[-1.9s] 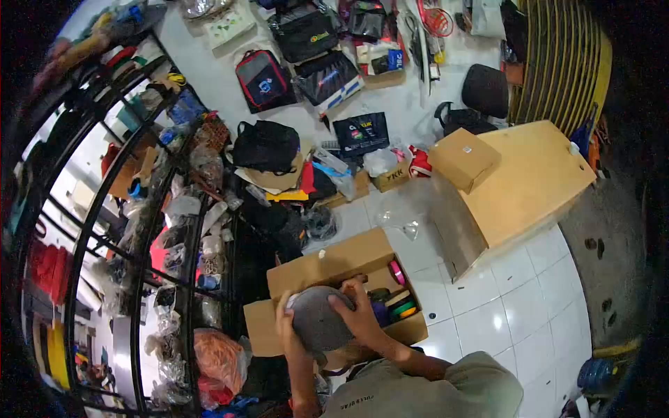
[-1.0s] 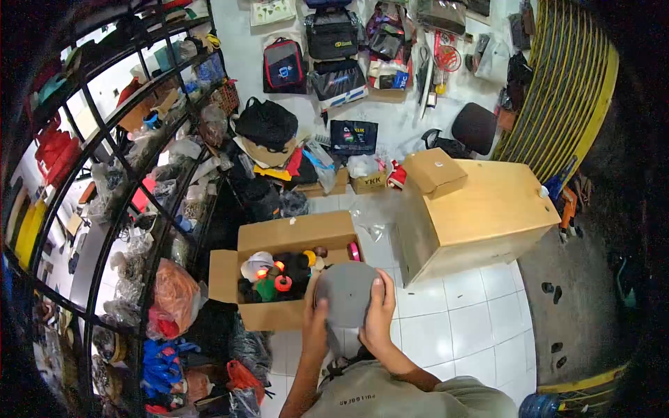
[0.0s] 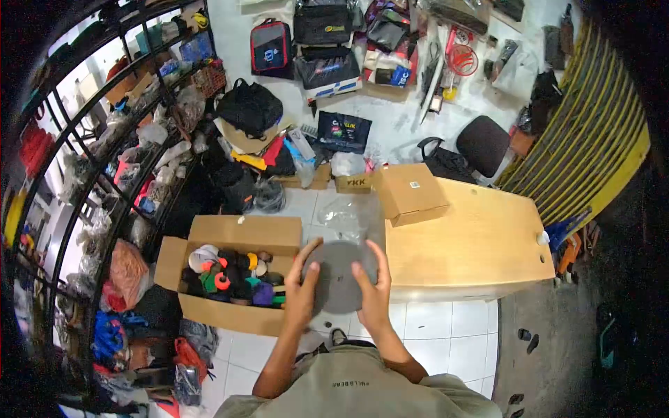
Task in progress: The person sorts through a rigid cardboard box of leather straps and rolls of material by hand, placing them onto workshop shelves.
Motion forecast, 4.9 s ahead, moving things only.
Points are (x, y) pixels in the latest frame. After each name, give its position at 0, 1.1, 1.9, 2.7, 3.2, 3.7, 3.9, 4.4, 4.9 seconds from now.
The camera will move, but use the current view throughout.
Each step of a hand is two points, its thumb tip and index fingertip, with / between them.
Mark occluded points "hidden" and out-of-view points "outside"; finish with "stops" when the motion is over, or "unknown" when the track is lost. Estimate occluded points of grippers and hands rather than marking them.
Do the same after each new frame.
grey webbing roll: (340, 277) (357, 258) (377, 259) (342, 177) (327, 144) (354, 113) (357, 112) (281, 94) (211, 98)
left hand: (319, 264)/(317, 244) (346, 242)/(341, 223) (370, 243)/(368, 228) (332, 171)/(323, 164) (317, 139)/(301, 132) (350, 120)/(336, 102) (357, 119)/(342, 99) (288, 97)/(268, 92) (222, 98)/(193, 103)
right hand: (355, 265)/(364, 246) (375, 243)/(376, 230) (384, 257)/(388, 240) (354, 172)/(356, 175) (340, 141)/(340, 144) (364, 109)/(361, 113) (367, 105)/(363, 108) (291, 84)/(289, 87) (229, 99)/(207, 92)

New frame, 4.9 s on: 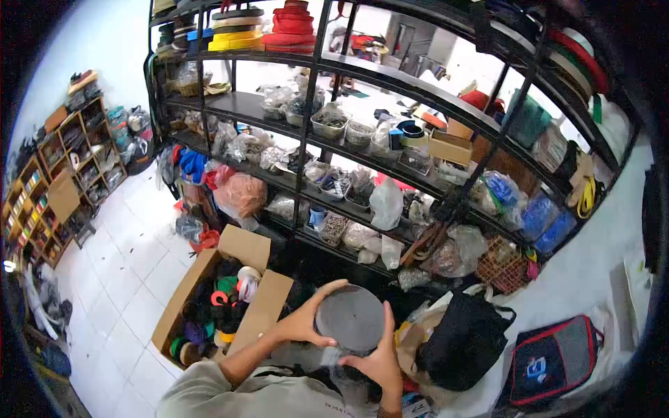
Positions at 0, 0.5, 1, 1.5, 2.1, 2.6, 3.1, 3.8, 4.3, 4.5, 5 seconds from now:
grey webbing roll: (351, 319) (395, 247) (365, 38) hidden hidden hidden hidden hidden hidden hidden hidden
large dark brown webbing roll: hidden hidden hidden hidden hidden hidden (203, 303) (203, 303) (203, 303) (204, 305) (184, 296)
left hand: (337, 347)/(343, 281) (359, 273)/(347, 215) (266, 263)/(263, 249) (247, 320)/(243, 314) (219, 307)/(216, 292) (204, 337)/(189, 323) (230, 358)/(223, 357) (225, 353)/(220, 350) (230, 369)/(228, 367) (232, 369)/(231, 368) (222, 358)/(222, 358)
right hand: (336, 361)/(385, 305) (390, 289)/(410, 241) (358, 46)/(383, 36) (352, 72)/(365, 65) (237, 302)/(226, 293) (221, 308)/(220, 309) (217, 298)/(214, 291) (210, 302)/(212, 296) (214, 304)/(215, 291) (219, 301)/(213, 294) (208, 294)/(199, 290)

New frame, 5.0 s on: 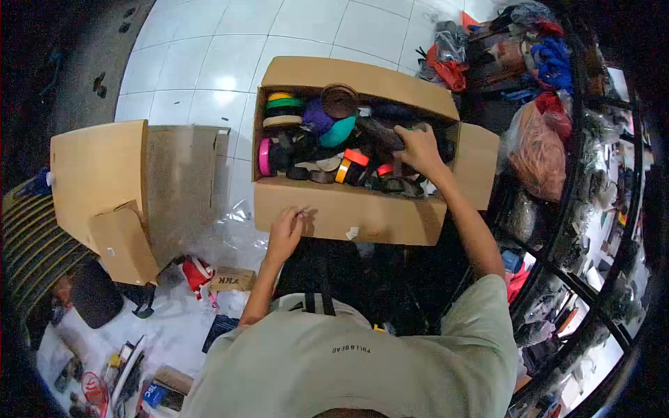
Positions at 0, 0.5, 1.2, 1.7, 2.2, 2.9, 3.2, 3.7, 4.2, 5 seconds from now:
large dark brown webbing roll: (380, 133) (393, 163) (497, 378) (469, 409) outside (456, 396) (458, 382) outside outside outside
left hand: (299, 216)/(300, 211) (363, 139)/(400, 146) unknown
right hand: (395, 153)/(397, 136) (417, 205)/(431, 181) (435, 293)/(460, 286) (469, 292)/(522, 271) (440, 316)/(455, 310) (573, 269)/(577, 268) (534, 302)/(533, 265) (510, 348)/(517, 329) (496, 374)/(503, 366) (451, 412)/outside

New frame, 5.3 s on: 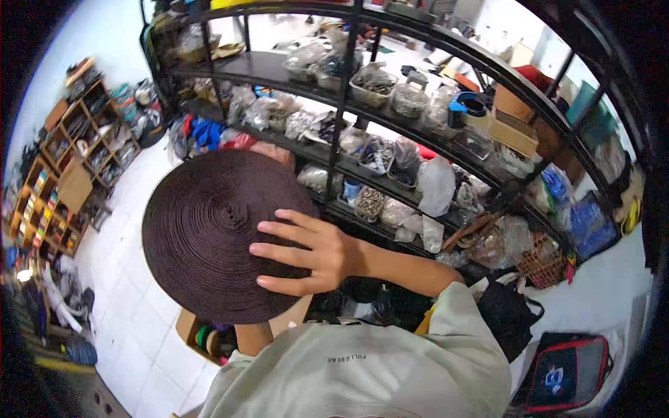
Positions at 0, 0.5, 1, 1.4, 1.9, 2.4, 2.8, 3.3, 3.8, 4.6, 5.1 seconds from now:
large dark brown webbing roll: (232, 235) (479, 60) (518, 57) (498, 55) (509, 63) (511, 63) (511, 62) (495, 57) (498, 55) (492, 52) (491, 51)
right hand: (285, 276)/(264, 279) (495, 143)/(532, 127) (558, 76)/(555, 72) (545, 54)/(562, 63) (527, 70)/(528, 69) (483, 116)/(494, 117) (432, 122)/(430, 121) (515, 86)/(531, 72) (513, 73)/(523, 67) stops

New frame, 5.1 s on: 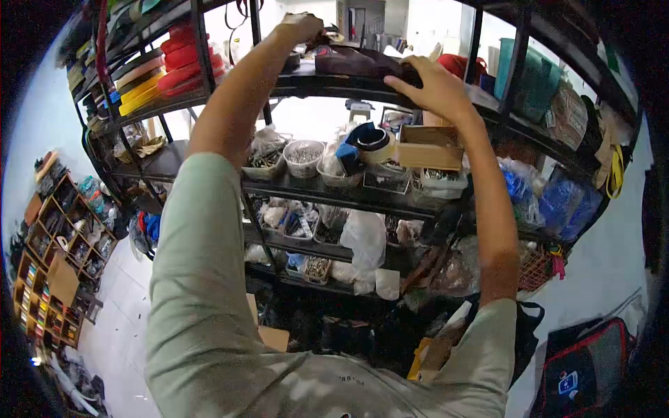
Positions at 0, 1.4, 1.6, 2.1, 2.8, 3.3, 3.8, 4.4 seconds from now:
left hand: (314, 41)/(315, 40) (317, 71)/(328, 65) (322, 66)/(323, 63) (330, 63)/(332, 44) (325, 65)/(344, 37) (334, 47)/(331, 49) (275, 286)/(284, 267) (227, 412)/(226, 411)
right hand: (388, 82)/(408, 64) (396, 86)/(384, 64) (396, 86)/(383, 69) (390, 78)/(404, 64) (396, 75)/(408, 63) (399, 75)/(411, 64) (428, 79)/(433, 69) (285, 381)/(281, 377)

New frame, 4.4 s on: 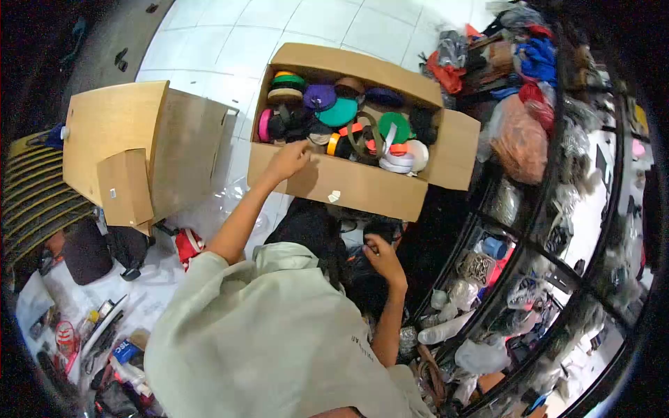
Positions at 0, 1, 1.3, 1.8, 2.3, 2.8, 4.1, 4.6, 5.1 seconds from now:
teal webbing roll: (338, 112) (336, 109) (338, 134) (316, 165) (296, 178) (301, 162) hidden hidden hidden
green webbing roll: (394, 127) (394, 127) (394, 127) (394, 127) (387, 131) (379, 129) (383, 136) stops
left hand: (309, 154)/(309, 147) (295, 137)/(298, 131) (309, 118)/(309, 121) (309, 160)/(309, 157) (285, 173)/(287, 172) (294, 162)/(292, 161) (439, 239)/(442, 232) (440, 199)/(441, 191) (329, 152)/(328, 145)
right hand: (366, 247)/(369, 235) (337, 105)/(353, 111) (346, 138)/(357, 138) (378, 138)/(378, 139) (388, 130)/(396, 118) (376, 135)/(382, 124) unknown

